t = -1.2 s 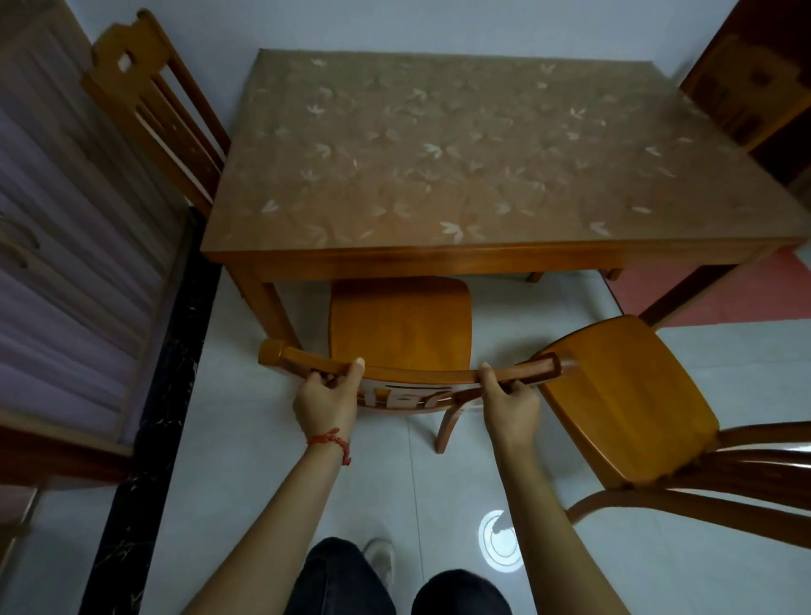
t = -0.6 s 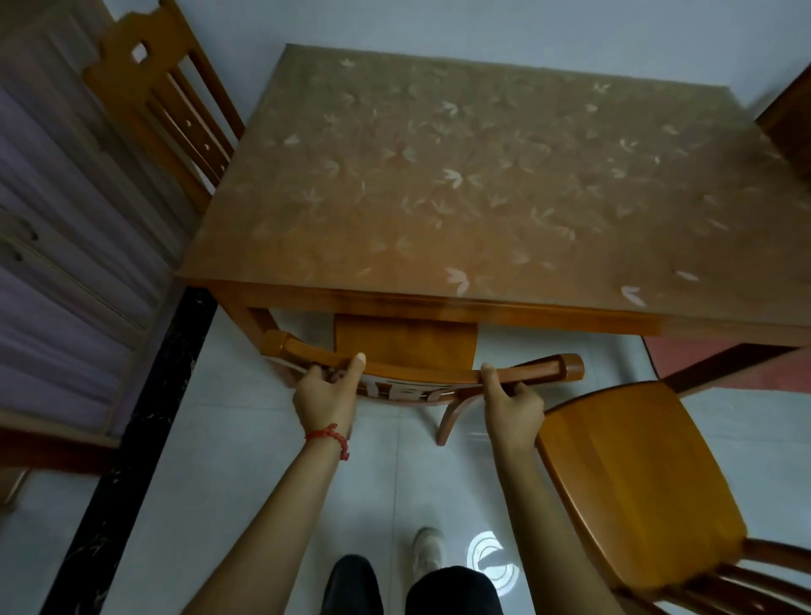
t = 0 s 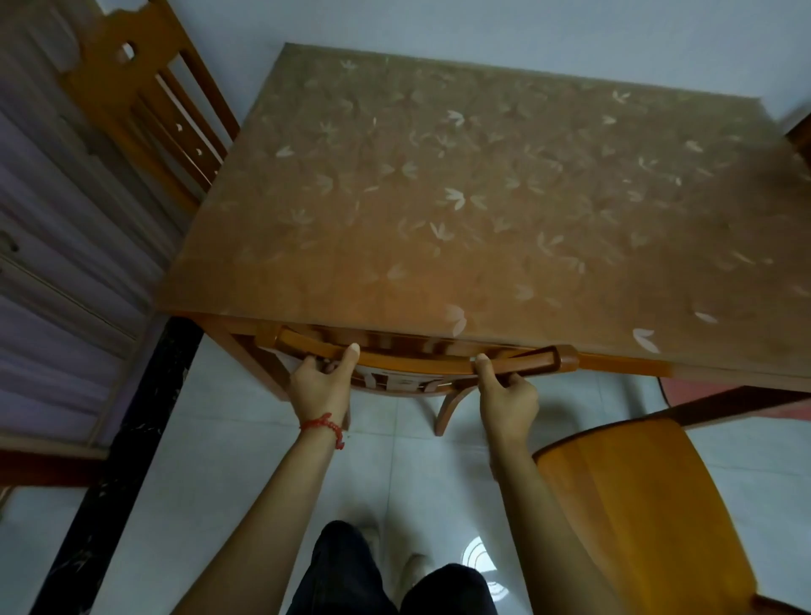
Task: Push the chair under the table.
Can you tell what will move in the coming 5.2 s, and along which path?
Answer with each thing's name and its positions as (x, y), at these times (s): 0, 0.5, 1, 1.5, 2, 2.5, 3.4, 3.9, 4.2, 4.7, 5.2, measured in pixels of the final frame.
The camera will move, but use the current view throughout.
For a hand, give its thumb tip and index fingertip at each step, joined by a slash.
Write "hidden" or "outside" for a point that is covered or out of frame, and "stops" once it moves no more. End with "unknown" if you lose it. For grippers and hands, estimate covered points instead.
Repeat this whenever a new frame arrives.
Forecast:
left hand: (352, 343)/(345, 365) (349, 331)/(345, 352) (347, 335)/(333, 337) (371, 464)/(341, 430) (338, 614)/(317, 553) outside outside outside outside outside outside
right hand: (481, 356)/(475, 372) (476, 345)/(472, 367) (477, 348)/(475, 368) (474, 462)/(499, 422) outside/(520, 561) outside unknown

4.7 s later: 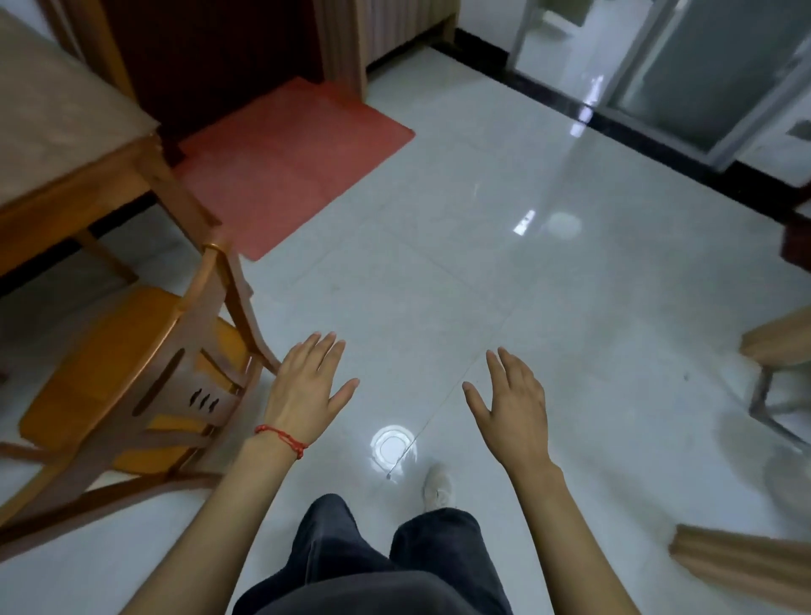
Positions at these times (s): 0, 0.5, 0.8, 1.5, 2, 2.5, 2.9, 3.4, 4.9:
wooden dining chair: (158, 393) (158, 393) (158, 393) (194, 389) (184, 384) (128, 378) (93, 373) (69, 357) (33, 330)
left hand: (357, 365)/(329, 358) (294, 422)/(256, 424) (235, 460)/(191, 473) (73, 433)/(88, 453) (43, 409)/(51, 434) outside outside outside outside
right hand: (469, 381)/(492, 351) (368, 341)/(365, 304) (292, 366)/(279, 329) (177, 300)/(197, 309) (151, 288)/(175, 301) (44, 286)/(64, 299) outside outside outside

